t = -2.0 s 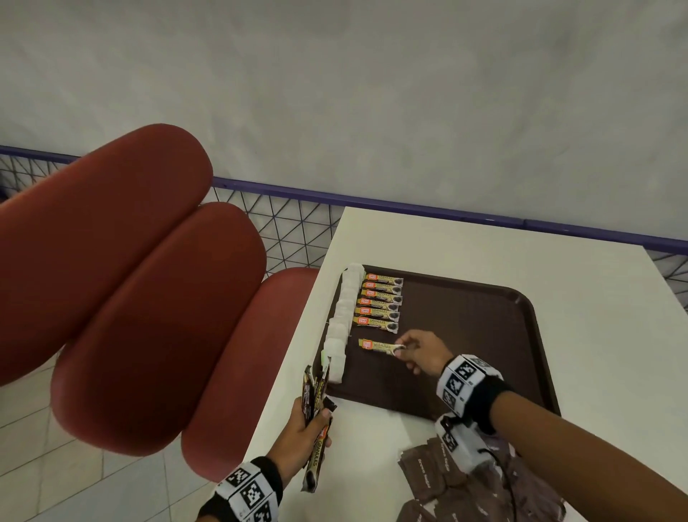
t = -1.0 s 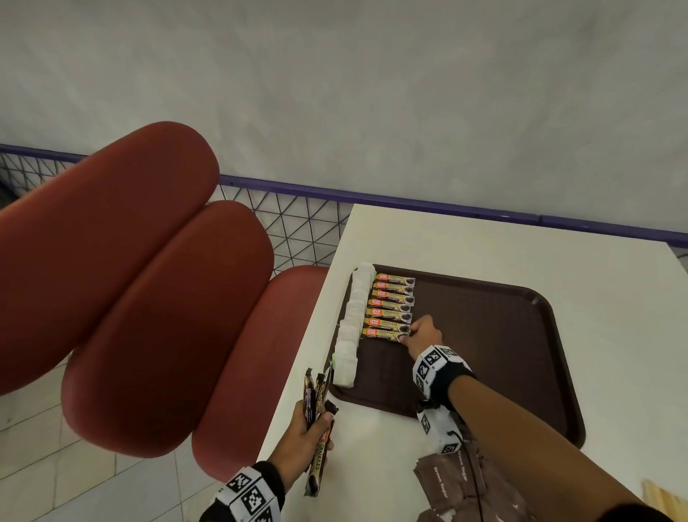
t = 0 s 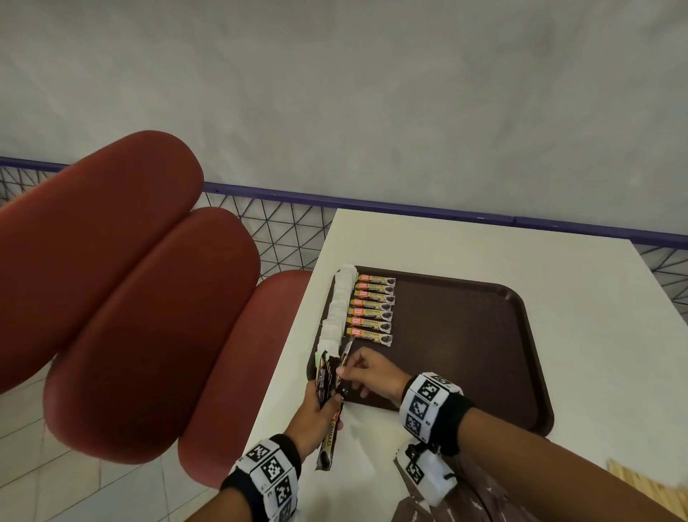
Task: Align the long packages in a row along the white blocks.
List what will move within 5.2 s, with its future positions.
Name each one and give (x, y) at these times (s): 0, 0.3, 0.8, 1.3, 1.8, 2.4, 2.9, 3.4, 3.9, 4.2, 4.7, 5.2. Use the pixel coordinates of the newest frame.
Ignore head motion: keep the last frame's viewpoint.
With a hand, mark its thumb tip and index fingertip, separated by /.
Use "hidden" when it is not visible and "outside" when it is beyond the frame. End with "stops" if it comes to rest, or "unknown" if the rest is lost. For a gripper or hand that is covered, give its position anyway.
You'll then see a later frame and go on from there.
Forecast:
yellow coffee stick packet: (345, 356) (369, 340) (362, 344) stops
yellow coffee stick packet: hidden hidden hidden hidden hidden (338, 394) (370, 359) (357, 349) stops
yellow coffee stick packet: hidden hidden hidden hidden hidden hidden hidden hidden hidden hidden (338, 380) (357, 365)
bunch of coffee stick packets: (328, 404) (309, 409) (287, 413) (286, 409) (299, 394) (309, 359) (301, 374) (282, 376) (294, 376) (297, 376) (323, 378) (307, 366)
left hand: (338, 395)/(336, 386) (319, 400)/(316, 396) (298, 401)/(294, 398) (297, 397)/(293, 392) (308, 383)/(307, 377) (323, 369)/(320, 361) (312, 373)/(313, 385) (299, 377)/(298, 381) (303, 380)/(305, 380) (306, 379)/(309, 378) (327, 380)/(330, 375) (316, 373)/(319, 383)
right hand: (336, 369)/(347, 367) (371, 356)/(381, 350) (372, 349)/(376, 335) (370, 343)/(373, 325) (358, 353)/(364, 350) (342, 411)/(346, 400) (384, 362)/(383, 357) (370, 350)/(371, 340) (366, 355)/(362, 341) (358, 349)/(356, 336) (337, 375)/(343, 371) (347, 373)/(355, 364)

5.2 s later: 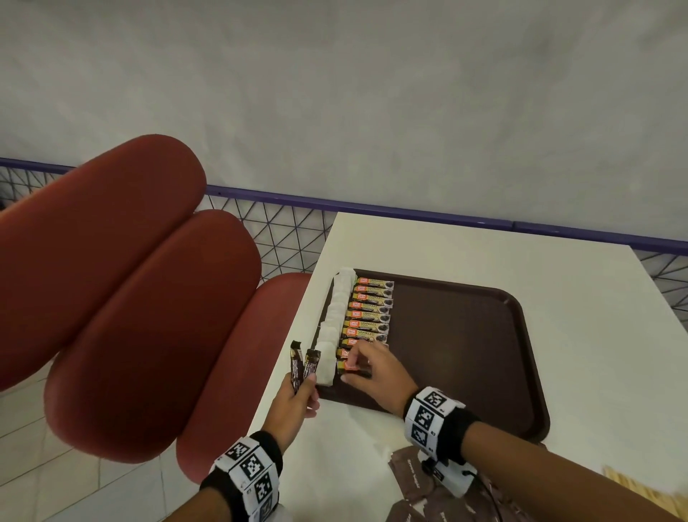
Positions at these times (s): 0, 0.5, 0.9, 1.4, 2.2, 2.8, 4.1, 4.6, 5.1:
yellow coffee stick packet: (353, 367) (344, 384) (351, 385) (358, 368) hidden hidden (354, 365) stops
yellow coffee stick packet: hidden hidden hidden hidden (314, 369) (334, 362) (364, 365) (357, 378) (356, 378)
yellow coffee stick packet: hidden hidden hidden hidden hidden (299, 375) (297, 367) (311, 369) (318, 373)
bunch of coffee stick packets: (303, 367) (315, 371) (310, 369) (289, 372) (304, 372) hidden hidden hidden hidden
left hand: (312, 374)/(315, 384) (326, 381)/(326, 374) (322, 379)/(319, 374) (301, 381)/(299, 371) (311, 383)/(315, 377) (313, 382)/(319, 371) (307, 368)/(310, 375) (307, 380)/(314, 381) (311, 384)/(319, 382)
right hand: (343, 375)/(351, 365) (333, 391)/(337, 374) (352, 389)/(350, 374) (358, 368)/(361, 350) (334, 366)/(336, 367) (339, 373)/(347, 373) (374, 353)/(377, 349) (371, 372)/(376, 369) (371, 368)/(375, 366)

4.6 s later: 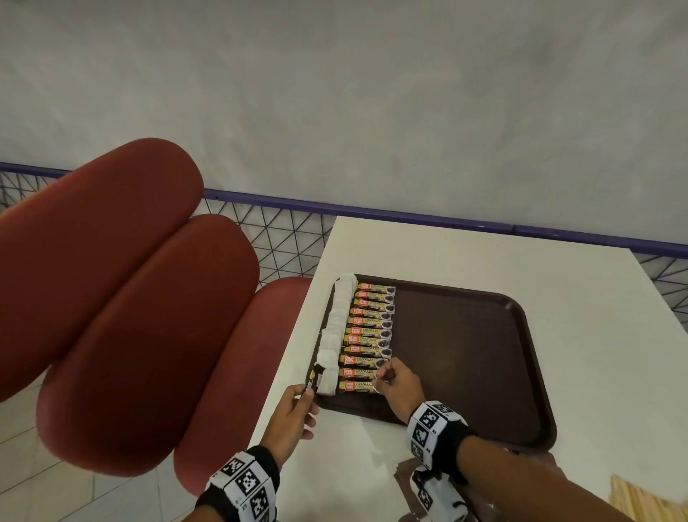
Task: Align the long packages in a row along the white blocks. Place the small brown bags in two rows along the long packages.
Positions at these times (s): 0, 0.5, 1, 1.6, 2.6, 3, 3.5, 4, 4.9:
yellow coffee stick packet: (314, 379) (320, 382) (328, 395) (334, 404) (359, 400) (356, 399) (374, 410) stops
left hand: (310, 390)/(316, 392) (314, 394)/(322, 392) (320, 406)/(329, 386) (336, 404)/(330, 400) (306, 415)/(308, 407) (312, 415)/(315, 407) (334, 420)/(343, 426) (403, 490)/(400, 446) (411, 486)/(410, 459)
right hand: (375, 381)/(380, 378) (375, 377)/(379, 374) (348, 372)/(354, 393) (334, 390)/(341, 376) (367, 398)/(363, 379) (368, 391)/(365, 382) (406, 387)/(399, 376) (507, 472)/(507, 469) (432, 505)/(448, 443)

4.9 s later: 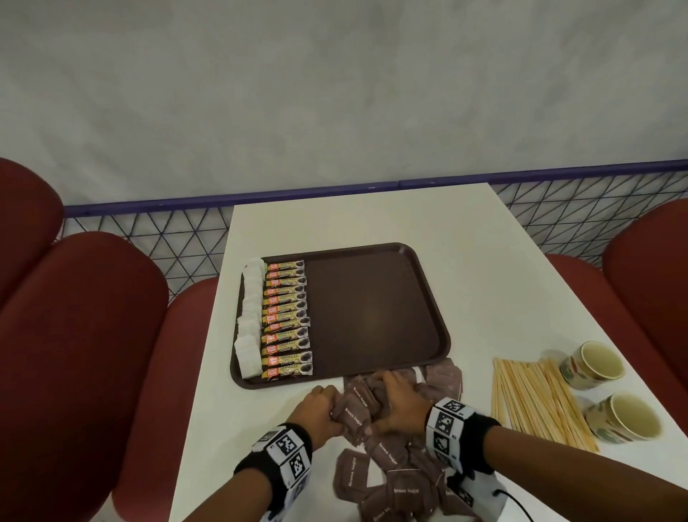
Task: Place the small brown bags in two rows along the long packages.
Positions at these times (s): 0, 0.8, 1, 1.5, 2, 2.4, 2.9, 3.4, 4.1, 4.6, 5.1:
handful of brown sugar sachets: (358, 406) (343, 405) (343, 407) (340, 411) (340, 406) (308, 365) (301, 370) (298, 374) (267, 360) (243, 341) (239, 336)
brown sugar sachet: hidden hidden hidden hidden hidden hidden (305, 348) (313, 345) (339, 278) (324, 256) (318, 260)
left hand: (345, 426)/(341, 404) (321, 402)/(320, 378) (328, 406)/(333, 396) (326, 415)/(325, 388) (305, 370)/(306, 371) (287, 324)/(330, 344) (302, 353)/(320, 349) (300, 354)/(314, 349) (270, 350)/(271, 340) (248, 325)/(249, 315) (244, 327)/(247, 310)
right hand: (362, 432)/(370, 379) (345, 420)/(348, 379) (342, 424)/(344, 380) (343, 427)/(342, 372) (345, 422)/(337, 393) (312, 375)/(298, 338) (306, 360)/(312, 332) (315, 353)/(320, 345) (343, 281)/(343, 273) (329, 257)/(332, 251) (324, 258)/(330, 254)

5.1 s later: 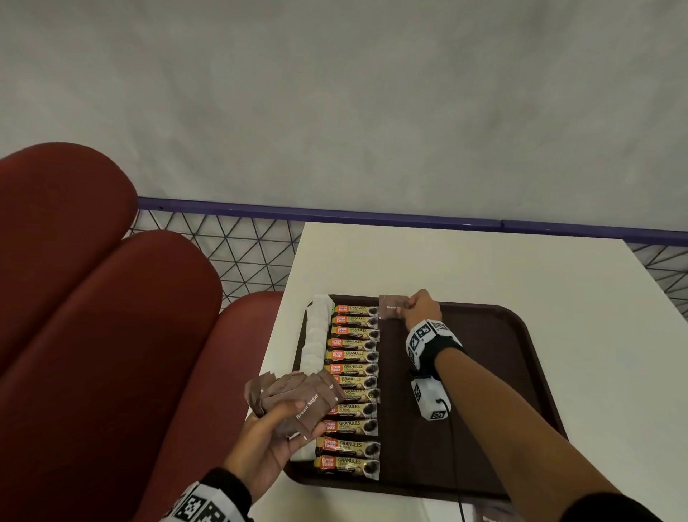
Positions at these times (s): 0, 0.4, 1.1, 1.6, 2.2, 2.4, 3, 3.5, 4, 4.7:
handful of brown sugar sachets: (294, 398) (301, 392) (312, 401) (305, 404) (289, 396) (289, 395) (314, 397) (321, 399) (306, 401) (303, 399)
brown sugar sachet: hidden hidden (352, 392) (401, 329) (393, 315) stops
brown sugar sachet: hidden hidden hidden (331, 404) (313, 397) (314, 396) (340, 400) (361, 398) (401, 332) (395, 324)
left hand: (307, 410)/(311, 379) (317, 398)/(316, 372) (334, 403)/(331, 381) (323, 411)/(320, 386) (311, 405)/(303, 379) (307, 403)/(305, 378) (330, 404)/(327, 380) (347, 400)/(344, 379) (326, 402)/(326, 382) (320, 406)/(328, 385)
right hand: (403, 309)/(412, 306) (400, 312)/(408, 307) (349, 398)/(352, 379) (410, 331)/(410, 323) (409, 316)/(407, 318) (403, 316)/(409, 312) (380, 353)/(384, 350) (361, 403)/(367, 395) (404, 336)/(407, 335) (402, 325)/(417, 315)

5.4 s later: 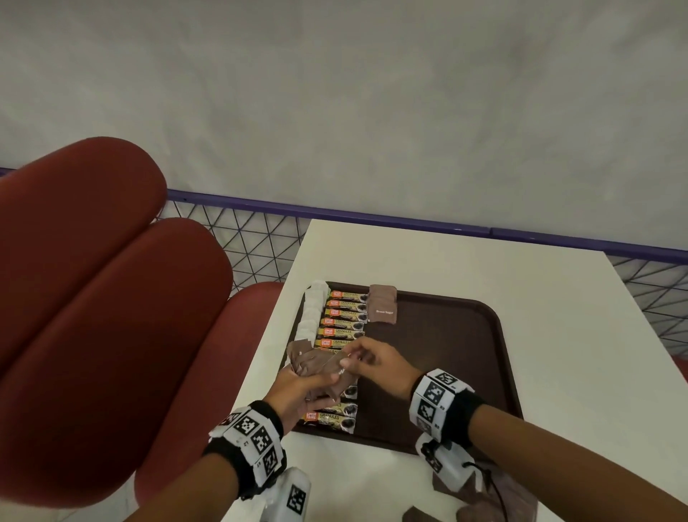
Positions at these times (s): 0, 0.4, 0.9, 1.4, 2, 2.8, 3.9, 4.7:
handful of brown sugar sachets: (317, 367) (310, 369) (295, 368) (296, 360) (306, 360) (310, 367) (301, 361) (315, 370)
brown sugar sachet: (339, 371) (336, 368) (381, 322) (379, 315) stops
brown sugar sachet: hidden hidden hidden hidden hidden (356, 346) (379, 324) (380, 326)
left hand: (340, 376)/(338, 360) (329, 376)/(329, 356) (312, 374)/(313, 359) (309, 373)/(314, 352) (323, 366)/(324, 356) (322, 369)/(330, 355) (310, 367)/(315, 350) (324, 364)/(328, 354)
right hand: (341, 361)/(340, 352) (338, 371)/(341, 367) (387, 323)/(394, 322) (388, 317)/(396, 316) (392, 317)/(388, 312) (361, 348)/(363, 345) (387, 325)/(402, 323) (333, 371)/(332, 362)

